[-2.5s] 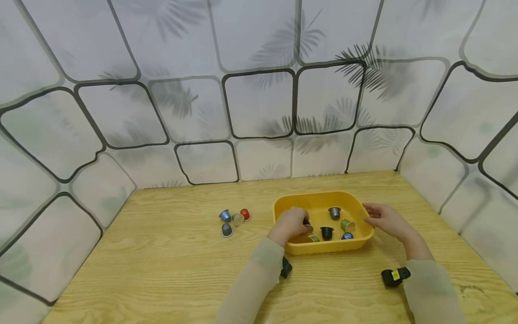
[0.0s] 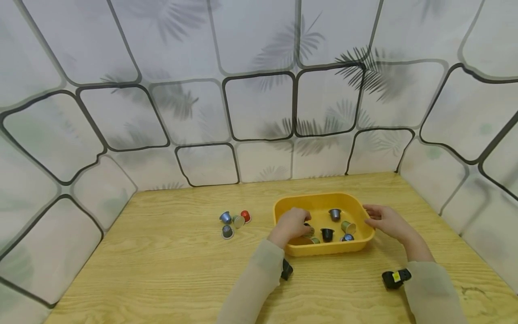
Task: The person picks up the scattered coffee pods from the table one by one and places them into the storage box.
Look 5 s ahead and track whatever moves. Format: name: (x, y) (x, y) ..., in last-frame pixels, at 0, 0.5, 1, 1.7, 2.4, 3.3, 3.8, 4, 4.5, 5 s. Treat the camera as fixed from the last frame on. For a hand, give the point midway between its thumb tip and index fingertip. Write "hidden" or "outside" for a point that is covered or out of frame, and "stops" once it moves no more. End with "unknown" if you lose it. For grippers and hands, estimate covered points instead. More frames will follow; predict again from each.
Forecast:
left hand: (311, 225) (312, 221) (306, 216) (274, 211) (257, 210) (241, 213) (240, 217) (239, 220) (242, 225) (242, 227)

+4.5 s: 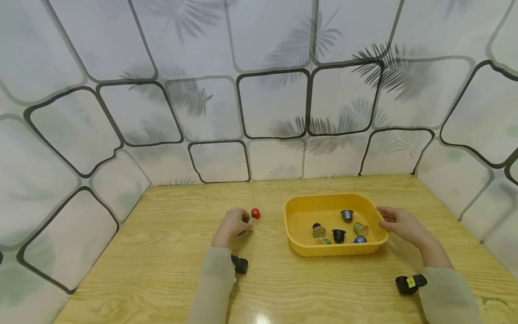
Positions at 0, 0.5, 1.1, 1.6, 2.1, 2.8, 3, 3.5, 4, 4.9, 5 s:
pale green coffee pod: (252, 221) (251, 225) (254, 213) (254, 202) (259, 202) (281, 203) (289, 205) (304, 210) (305, 215) (307, 226) (306, 226)
left hand: (252, 222) (252, 224) (255, 211) (255, 201) (260, 202) (282, 203) (290, 205) (304, 210) (306, 215) (309, 227) (309, 227)

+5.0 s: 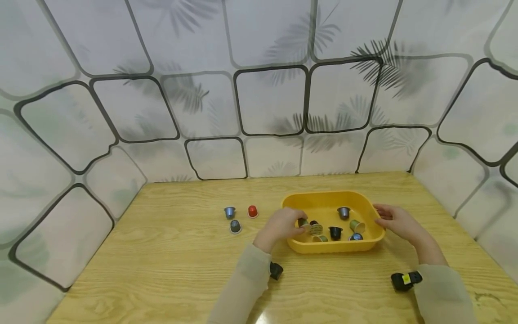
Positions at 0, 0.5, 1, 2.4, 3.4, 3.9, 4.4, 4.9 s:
pale green coffee pod: (303, 224) (303, 227) (303, 229) (304, 231) (302, 231) stops
left hand: (306, 225) (306, 229) (304, 232) (305, 234) (306, 232) (307, 219) (298, 208) (280, 199)

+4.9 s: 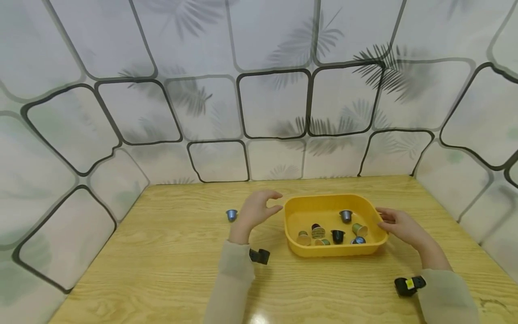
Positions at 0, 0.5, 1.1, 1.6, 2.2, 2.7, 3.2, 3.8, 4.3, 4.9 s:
left hand: (282, 201) (269, 199) (261, 205) (259, 207) (259, 209) (259, 213) (258, 214) (257, 213) (258, 207) (259, 202)

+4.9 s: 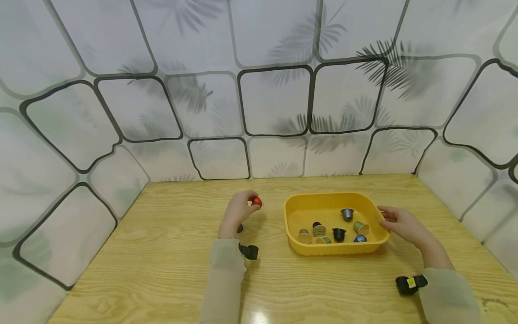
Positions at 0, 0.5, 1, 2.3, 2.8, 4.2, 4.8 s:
red coffee pod: (257, 202) (259, 202) (262, 202) (277, 205) (283, 207) (303, 211) (319, 213)

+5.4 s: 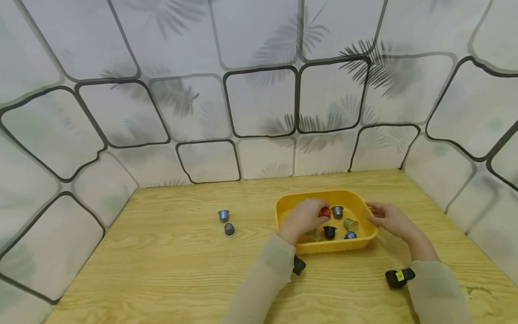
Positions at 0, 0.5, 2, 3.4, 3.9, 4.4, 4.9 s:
red coffee pod: (325, 212) (328, 213) (324, 222) (324, 224) hidden hidden hidden
left hand: (329, 214) (332, 214) (323, 222) (322, 224) (329, 214) (333, 215) (336, 214)

